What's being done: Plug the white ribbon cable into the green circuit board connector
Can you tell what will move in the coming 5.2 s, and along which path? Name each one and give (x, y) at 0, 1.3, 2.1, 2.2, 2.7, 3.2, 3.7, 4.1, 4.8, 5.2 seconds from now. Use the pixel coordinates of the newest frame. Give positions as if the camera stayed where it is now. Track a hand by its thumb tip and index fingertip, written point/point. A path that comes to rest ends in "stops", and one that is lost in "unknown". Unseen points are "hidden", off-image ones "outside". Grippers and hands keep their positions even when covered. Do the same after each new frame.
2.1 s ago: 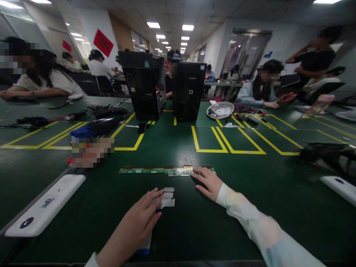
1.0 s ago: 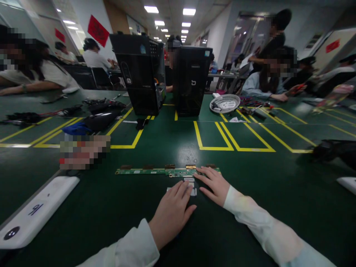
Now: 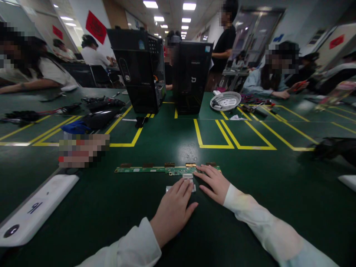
white ribbon cable: (193, 187) (193, 187) (193, 187) (194, 187) (193, 187) (174, 207) (174, 207) (173, 204) (236, 227) (285, 218)
long green circuit board: (167, 169) (167, 169) (167, 169) (167, 169) (167, 169) (167, 169) (167, 169) (168, 171) (226, 188) (288, 194)
left hand: (197, 204)/(194, 184) (198, 203)/(193, 182) (198, 202)/(193, 182) (199, 202)/(193, 182) (199, 199)/(194, 181) (177, 183)/(176, 169) (119, 206)/(117, 191) (124, 198)/(120, 185) stops
right hand: (201, 186)/(194, 173) (202, 188)/(194, 175) (203, 189)/(195, 175) (204, 189)/(195, 175) (204, 189)/(195, 175) (202, 188)/(194, 174) (203, 187)/(194, 174) (194, 194)/(187, 181) (256, 224)/(246, 203) (316, 239)/(312, 217)

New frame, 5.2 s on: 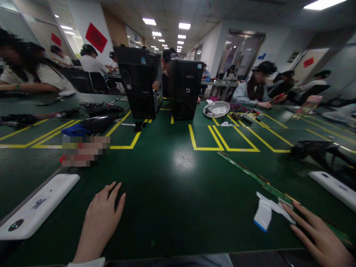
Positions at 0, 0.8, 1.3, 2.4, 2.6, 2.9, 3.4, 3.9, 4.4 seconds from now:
white ribbon cable: (266, 208) hidden hidden (236, 170) (212, 179) (175, 188) (153, 207) (147, 215) (147, 215)
long green circuit board: (266, 185) hidden hidden (284, 169) (284, 169) (284, 169) (284, 169) (284, 169) (274, 156)

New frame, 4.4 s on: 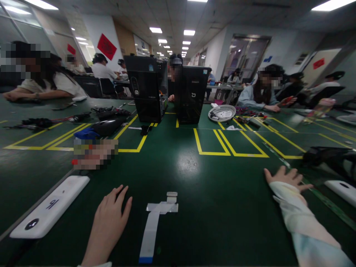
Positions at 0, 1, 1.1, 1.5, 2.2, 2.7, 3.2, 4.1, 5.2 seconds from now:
white ribbon cable: (153, 220) (153, 220) (153, 220) (153, 220) (153, 220) (153, 220) (153, 220) (155, 221) (189, 193)
long green circuit board: (285, 162) (288, 179) (282, 179) (260, 177) (228, 174) (180, 174) (169, 172) stops
left hand: (131, 199)/(126, 188) (130, 199)/(126, 187) (130, 199)/(125, 188) (131, 199)/(126, 187) (131, 199)/(126, 188) (131, 199)/(126, 187) (130, 199)/(126, 187) (155, 214)/(163, 197) (193, 204)/(196, 188)
right hand: (266, 167)/(282, 166) (295, 202)/(308, 192) unknown

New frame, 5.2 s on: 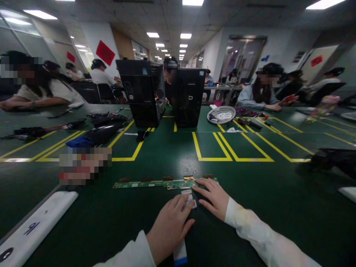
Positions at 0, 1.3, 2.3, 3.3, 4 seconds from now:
white ribbon cable: (188, 205) (191, 202) (191, 202) (172, 217) (174, 217)
left hand: (192, 221)/(195, 201) (193, 221)/(191, 198) (194, 218)/(191, 197) (136, 226)/(145, 212) (128, 229)/(134, 213)
right hand: (200, 201)/(192, 188) (199, 201)/(192, 188) (199, 204)/(192, 189) (199, 202)/(193, 187) (192, 217)/(183, 197)

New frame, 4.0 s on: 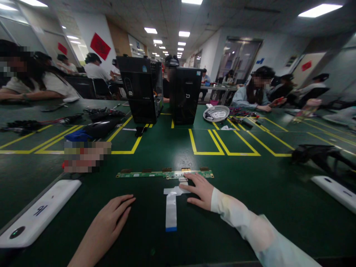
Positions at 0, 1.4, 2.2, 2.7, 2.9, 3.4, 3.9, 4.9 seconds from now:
white ribbon cable: (171, 202) (268, 174) (265, 172) (221, 175) (187, 189) (145, 220) stops
long green circuit board: (165, 174) (278, 167) (281, 172) (281, 172) (281, 172) (281, 172) (281, 172) hidden
right hand: (188, 201)/(180, 186) (280, 184)/(284, 182) (272, 180)/(274, 178) (230, 181)/(226, 173) (199, 190)/(193, 182) (159, 233)/(151, 209) (213, 172)/(211, 160) unknown

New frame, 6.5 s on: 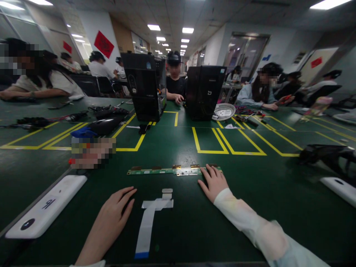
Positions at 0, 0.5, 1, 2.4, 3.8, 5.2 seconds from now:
white ribbon cable: (149, 217) (149, 217) (149, 217) (189, 190) (190, 187) (175, 200)
left hand: (133, 202)/(135, 190) (133, 202)/(135, 190) (133, 202)/(135, 190) (189, 199)/(193, 186) (189, 196)/(193, 185) (127, 202)/(128, 191)
right hand: (199, 180)/(202, 168) (194, 183)/(197, 168) (202, 183)/(196, 172) (200, 187)/(194, 176) (200, 190)/(194, 176) (200, 187)/(193, 176)

